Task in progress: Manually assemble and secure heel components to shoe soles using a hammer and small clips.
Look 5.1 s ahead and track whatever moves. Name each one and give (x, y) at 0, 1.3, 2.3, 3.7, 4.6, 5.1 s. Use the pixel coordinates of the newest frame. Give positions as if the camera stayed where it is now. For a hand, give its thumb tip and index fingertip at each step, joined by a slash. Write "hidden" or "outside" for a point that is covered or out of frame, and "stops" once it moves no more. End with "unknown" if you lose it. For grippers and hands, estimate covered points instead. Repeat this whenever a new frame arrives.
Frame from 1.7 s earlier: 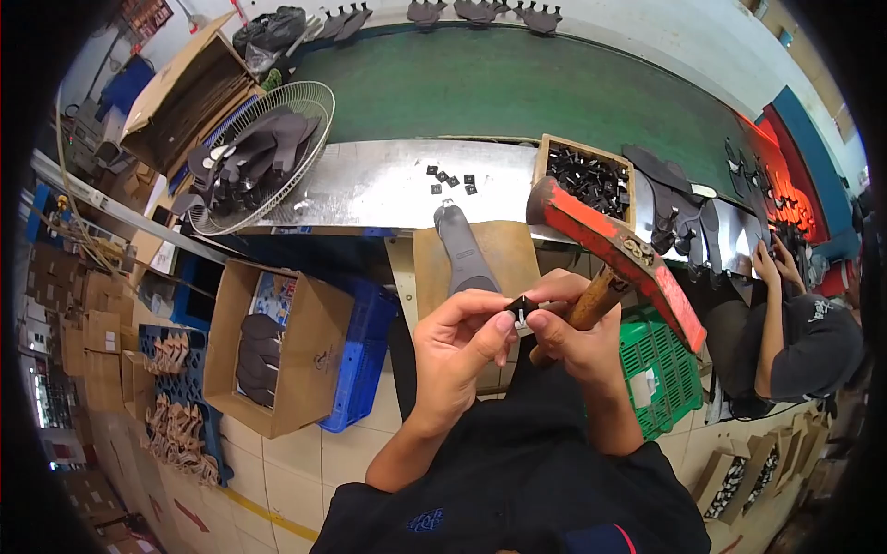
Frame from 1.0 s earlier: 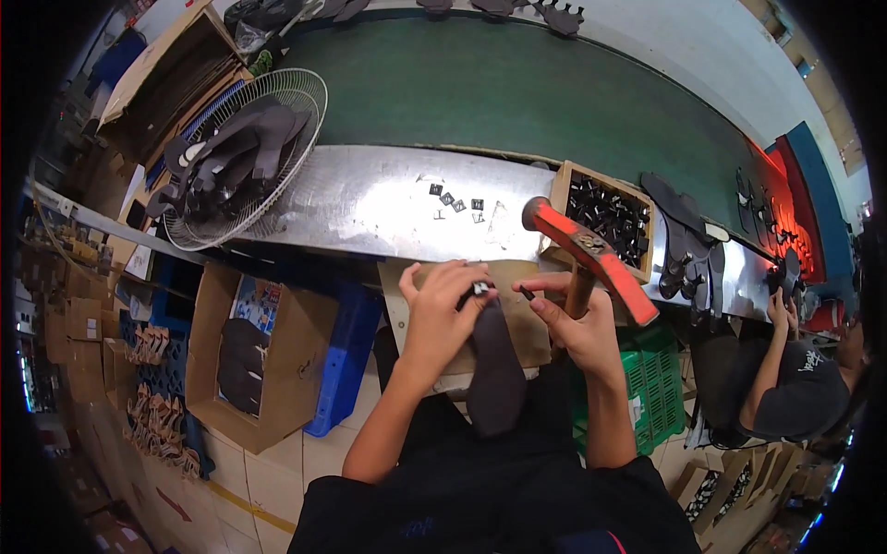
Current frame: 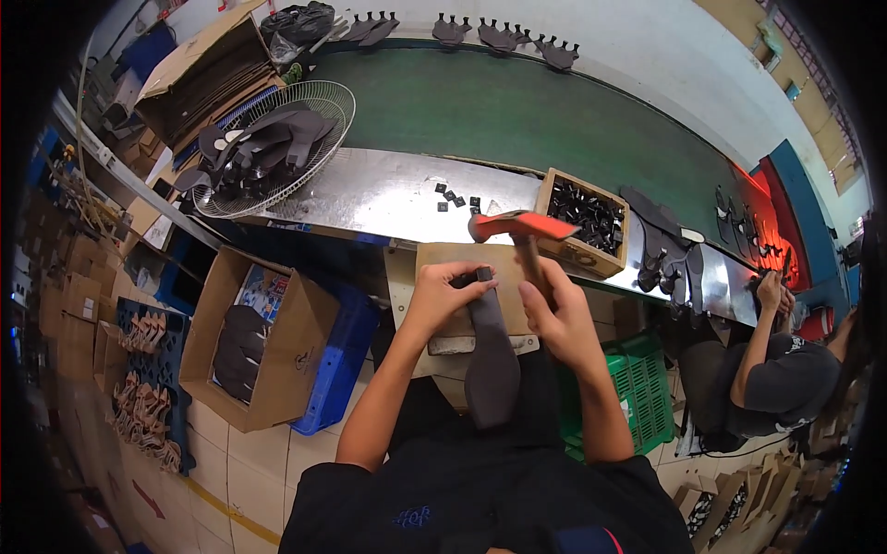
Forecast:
red-headed hammer with wooden handle: (527, 247) (518, 281) (528, 319) stops
dark gray heeled shoe sole: (491, 352) (497, 434) (528, 499) (540, 440) (289, 122) (289, 122)
dark gray heeled shoe sole: (651, 226) (651, 226) (651, 226) (651, 226) (652, 228) (536, 334)
small black heel tip: (485, 274) (512, 370) (560, 442) (481, 357) hidden hidden
left hand: (489, 284)/(488, 268) (515, 392)/(519, 386) (554, 461)/(560, 484) (507, 369)/(508, 370) (409, 223)/(398, 187) (527, 327)/(558, 307)
right hand: (520, 293)/(521, 267) (540, 316)/(527, 275) (589, 426)/(541, 448) (601, 386)/(567, 383) (684, 214)/(682, 222) (626, 314)/(600, 294)

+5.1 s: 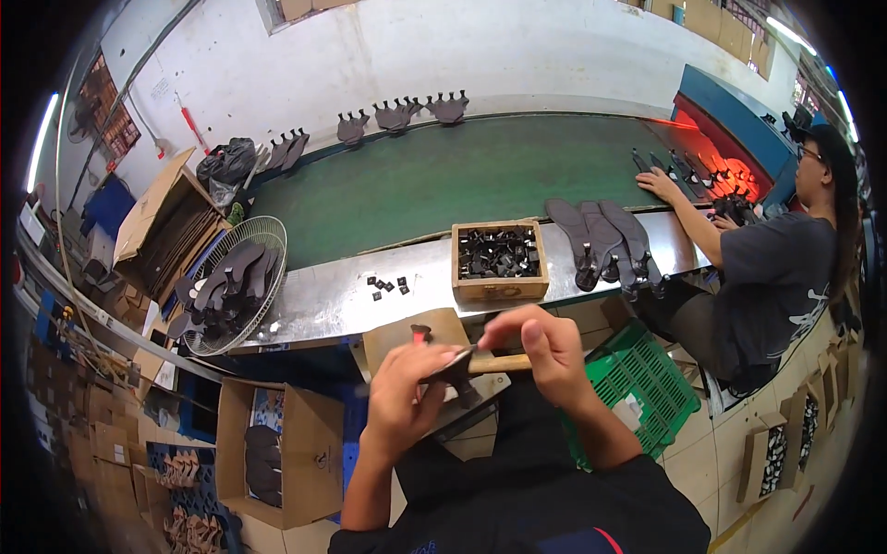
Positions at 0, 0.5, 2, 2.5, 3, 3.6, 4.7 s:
red-headed hammer with wooden handle: (485, 364) (545, 384) (583, 329) (536, 349) (513, 340) (443, 296) (431, 315)
dark gray heeled shoe sole: (452, 377) (427, 375) (420, 346) (420, 346) (420, 346) (439, 389) (454, 401)
small black heel tip: hidden hidden (508, 362) (473, 385) (465, 377) (416, 322) (417, 332)
left hand: (441, 374)/(446, 351) (399, 316)/(385, 303) (498, 378)/(502, 377) (465, 389)/(459, 375) (453, 381)/(426, 351) (416, 330)/(404, 321) (425, 344)/(412, 334)
right hand: (511, 333)/(489, 324) (553, 406)/(575, 400) (520, 367)/(514, 349) (486, 397)/(483, 383) (472, 394)/(468, 375) (428, 325)/(425, 315) (431, 332)/(422, 324)

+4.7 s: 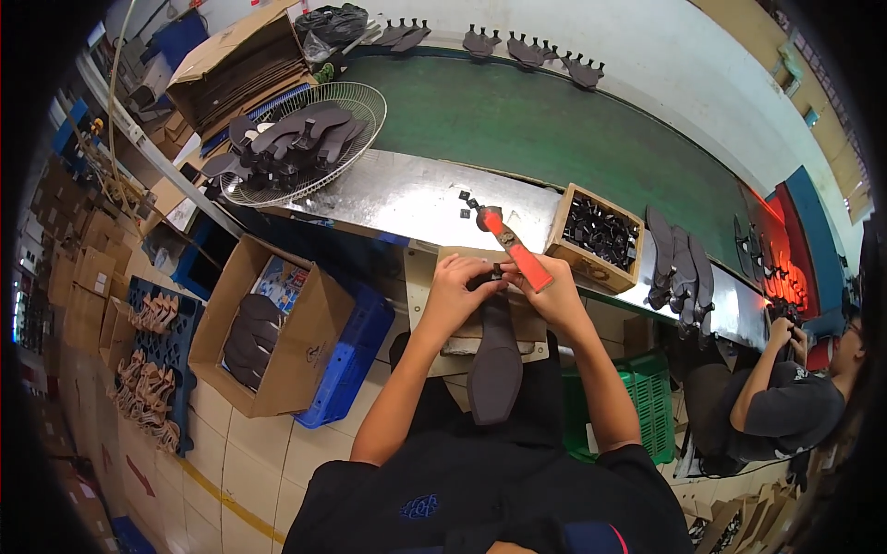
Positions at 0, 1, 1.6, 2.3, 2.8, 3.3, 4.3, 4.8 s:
red-headed hammer with wooden handle: (521, 260) (542, 280) (616, 312) (536, 274) (512, 318) stops
dark gray heeled shoe sole: (496, 353) (493, 349) (494, 350) (504, 411) (504, 461) (552, 459) (332, 149) (332, 149)
dark gray heeled shoe sole: (663, 253) (663, 253) (663, 253) (663, 253) (663, 253) (663, 253) (698, 249) (494, 358)
small black heel tip: (496, 270) (493, 270) (495, 274) (501, 344) (524, 408) (568, 408) hidden hidden
left hand: (498, 285)/(487, 270) (502, 282)/(501, 271) (498, 304)/(462, 233) (505, 365)/(507, 354) (524, 429)/(539, 445) (564, 431)/(572, 455) (449, 218)/(424, 152) (511, 360)/(483, 292)
right hand: (513, 277)/(507, 265) (548, 323)/(551, 277) (570, 342)/(588, 303) (551, 314)/(545, 272) (542, 405)/(499, 412) (597, 385)/(548, 416) (685, 213)/(678, 223) (517, 335)/(539, 289)

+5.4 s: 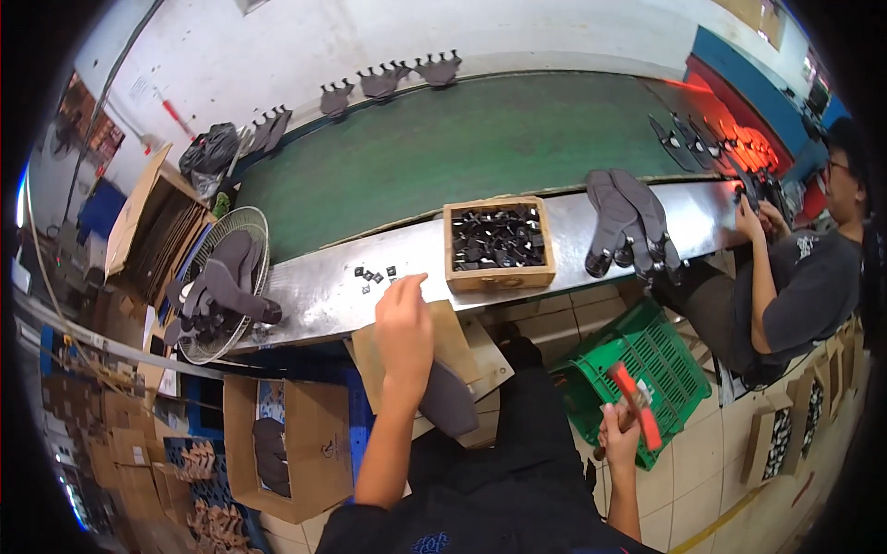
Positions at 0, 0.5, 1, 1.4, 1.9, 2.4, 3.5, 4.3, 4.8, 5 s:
red-headed hammer with wooden handle: (631, 406) (599, 357) (522, 333) (511, 353) (505, 349) (515, 333) (463, 315) (483, 317) (517, 332) (459, 337)
dark gray heeled shoe sole: (441, 392) (441, 392) (441, 392) (441, 392) (441, 392) (441, 392) (455, 405) (451, 408) stops
small black heel tip: hidden hidden (469, 381) (435, 400) (434, 384) (441, 355) (423, 342) (419, 342) (422, 342) (426, 346)
left hand: (427, 294)/(427, 277) (493, 281)/(497, 272) (464, 398)/(468, 392) (428, 410)/(430, 416) (418, 386)/(426, 398) (406, 358)/(412, 366) (432, 359)/(419, 345) (426, 354)/(422, 339) (434, 363)/(392, 318) (441, 364)/(377, 313)
right hand: (602, 408)/(609, 423) (576, 361)/(571, 358) (476, 382)/(470, 365) (445, 409)/(443, 383) (440, 395)/(438, 367) (449, 360)/(442, 348) (437, 348)/(428, 335) (466, 375)/(460, 320) (466, 417)/(451, 373) (445, 390)/(432, 354)

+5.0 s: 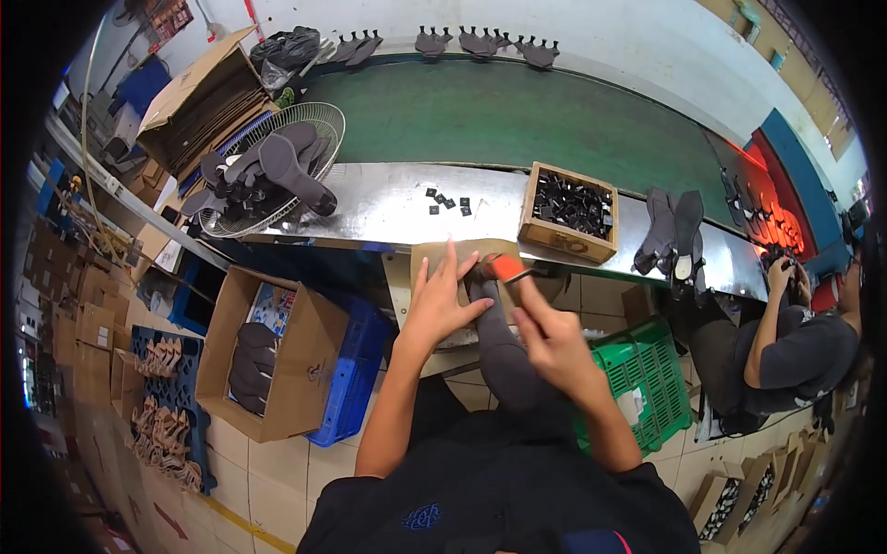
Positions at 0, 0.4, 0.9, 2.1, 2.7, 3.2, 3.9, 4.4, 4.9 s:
red-headed hammer with wooden handle: (514, 280) (552, 262) (483, 314) (425, 309) (425, 309) (476, 318) (656, 375) (618, 306) (574, 263)
dark gray heeled shoe sole: (500, 346) (495, 351) (504, 459) (584, 365) (658, 397) stops
dark gray heeled shoe sole: (658, 229) (658, 229) (658, 229) (658, 229) (672, 216) (598, 118) (464, 305) stops
small black heel tip: (483, 278) (486, 286) (510, 389) hidden hidden hidden hidden hidden hidden
small black heel tip: hidden hidden hidden hidden hidden hidden hidden (546, 192) (547, 269)
left hand: (490, 300)/(445, 231) (487, 299)/(487, 267) (513, 422)/(518, 418) (581, 313)/(572, 271) (649, 213)/(649, 201) (491, 61)/(485, 38) (490, 217)/(497, 196) (538, 197)/(546, 188) (534, 278)/(529, 251)
right hand: (516, 313)/(516, 273) (545, 300)/(549, 253) (493, 348)/(472, 318) (577, 384)/(566, 335) (629, 382)/(633, 379) (551, 344)/(566, 310) (634, 371)/(638, 394) (616, 307)/(609, 293) (556, 276)/(549, 258)

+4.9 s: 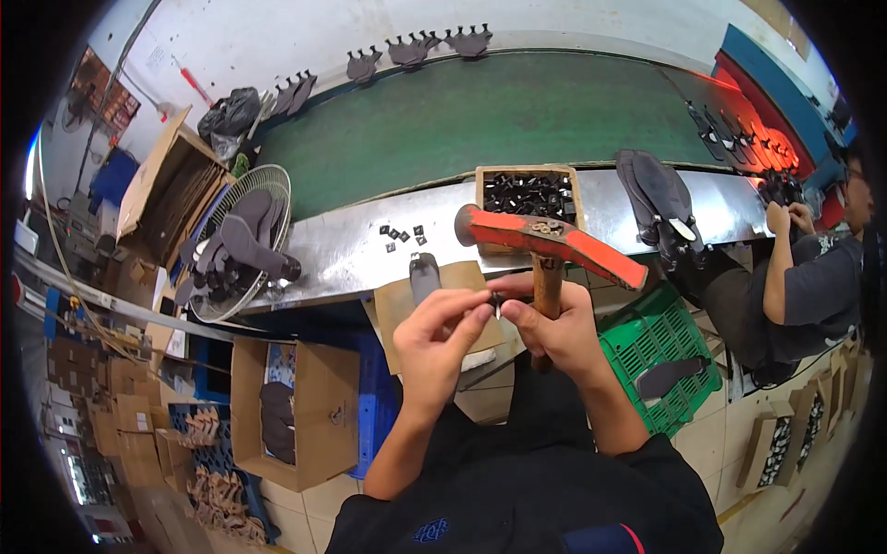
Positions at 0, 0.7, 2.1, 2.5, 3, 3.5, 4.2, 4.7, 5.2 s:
red-headed hammer with wooden handle: (547, 266) (511, 251) (474, 296) (539, 337) (476, 326) (450, 328) (459, 341) stops
dark gray heeled shoe sole: (427, 287) (456, 369) (464, 380) (465, 378) (466, 378) (453, 507) (465, 546) (484, 552) (629, 400)
small black heel tip: (496, 299) (459, 291) hidden (448, 298) (448, 303) (461, 445) (533, 519) (554, 515) (681, 330)
left hand: (484, 312)/(473, 284) (455, 301)/(444, 287) (454, 309)/(450, 290) (458, 323)/(419, 263) (454, 325)/(445, 292) (460, 474)/(479, 463) (508, 536)/(522, 533) (523, 547)/(539, 535) (672, 348)/(678, 319)
right hand: (506, 306)/(497, 285) (470, 297)/(469, 284) (481, 352)/(469, 299) (493, 384)/(486, 333) (484, 359)/(472, 315) (478, 357)/(456, 329) (531, 527)/(512, 499) (558, 524)/(535, 492) (660, 389)/(662, 370)

